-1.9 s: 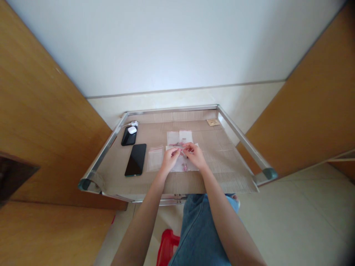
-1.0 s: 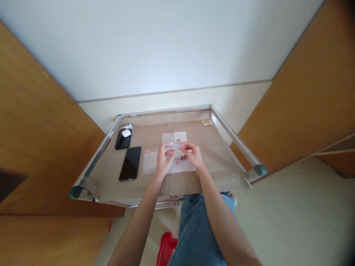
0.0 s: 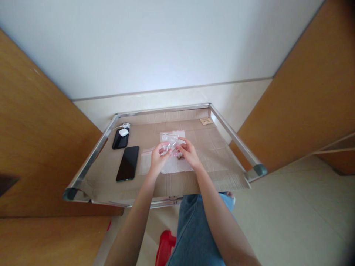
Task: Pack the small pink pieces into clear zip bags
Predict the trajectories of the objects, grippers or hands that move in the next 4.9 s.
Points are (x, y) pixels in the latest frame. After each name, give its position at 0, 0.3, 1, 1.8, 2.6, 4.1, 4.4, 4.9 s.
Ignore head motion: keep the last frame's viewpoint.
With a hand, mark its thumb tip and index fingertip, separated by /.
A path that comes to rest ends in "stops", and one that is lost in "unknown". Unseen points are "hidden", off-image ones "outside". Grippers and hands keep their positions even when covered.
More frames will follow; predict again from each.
clear zip bag: (170, 143) (157, 136) (163, 136) (167, 142) (165, 140) stops
clear zip bag: (146, 160) (146, 160) (146, 160) (146, 160) (151, 157) (155, 161) (156, 160) (182, 153)
left hand: (173, 150)/(170, 144) (165, 140)/(158, 132) (168, 143)/(165, 135) (171, 149)/(165, 139) (153, 160)/(147, 153) (169, 171)/(166, 154) (169, 168)/(167, 154) (183, 158)/(178, 145)
right hand: (177, 146)/(177, 139) (176, 147)/(176, 141) (177, 146)/(177, 143) (178, 146)/(176, 144) (182, 145)/(181, 143) (190, 147)/(188, 144) (193, 156)/(191, 151) (192, 157)/(189, 152)

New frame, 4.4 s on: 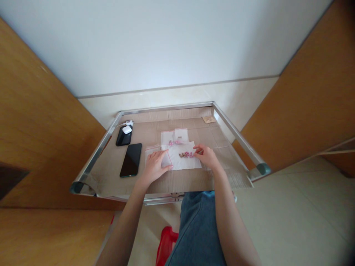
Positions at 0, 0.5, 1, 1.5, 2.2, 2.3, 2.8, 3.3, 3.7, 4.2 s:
clear zip bag: (159, 157) (185, 150) (182, 151) stops
left hand: (171, 166)/(169, 152) (185, 156)/(181, 143) (187, 159)/(181, 145) (188, 160)/(183, 147) (187, 160)/(179, 156) (187, 160)/(179, 156) (185, 156)/(180, 155) (182, 153)/(180, 155) (181, 152)/(179, 154) (178, 149)/(177, 154)
right hand: (195, 154)/(193, 149) (194, 155)/(192, 150) (188, 149)/(187, 145) (193, 153)/(191, 148) (191, 151)/(190, 147) (190, 151)/(189, 147) (187, 151)/(186, 148) (187, 152)/(185, 148) (186, 152)/(184, 149) (193, 152)/(191, 147)

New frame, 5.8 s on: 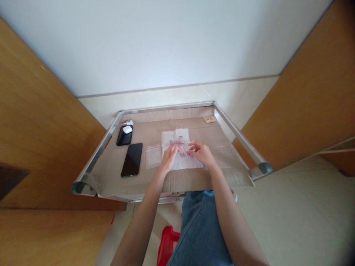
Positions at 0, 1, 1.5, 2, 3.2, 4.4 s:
left hand: (176, 147)/(180, 153) (174, 146)/(180, 153) (173, 147)/(180, 153) (180, 149)/(181, 153) (185, 155)/(180, 152) (184, 154)/(179, 152)

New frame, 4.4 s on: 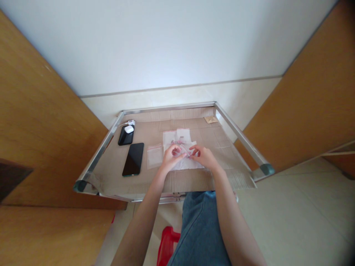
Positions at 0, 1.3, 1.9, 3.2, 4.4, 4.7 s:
small pink pieces: (189, 154) (187, 152) (186, 152) (180, 153) hidden hidden
right hand: (192, 157)/(189, 151) (190, 149)/(188, 146) (188, 149)/(187, 147) (186, 152)/(185, 147) stops

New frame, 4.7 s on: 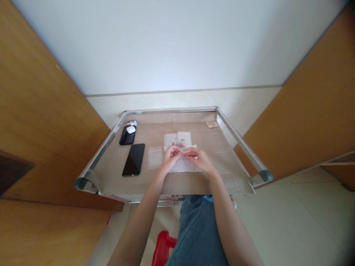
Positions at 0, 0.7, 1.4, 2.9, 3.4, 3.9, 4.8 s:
right hand: (186, 158)/(183, 152) (185, 156)/(185, 157) (190, 158)/(190, 157) (189, 155)/(189, 155) (190, 152)/(190, 154) (189, 150)/(189, 153) (185, 150)/(186, 154)

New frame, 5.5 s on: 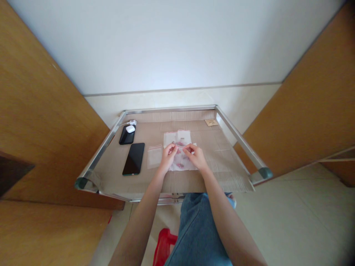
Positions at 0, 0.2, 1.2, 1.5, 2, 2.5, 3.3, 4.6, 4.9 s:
left hand: (179, 147)/(178, 150) (179, 147)/(179, 152) (180, 148)/(179, 152) (181, 150)/(181, 151) (180, 149)/(179, 149) (181, 150)/(180, 150) (179, 148)/(180, 148) (175, 145)/(179, 149) (169, 143)/(173, 147)

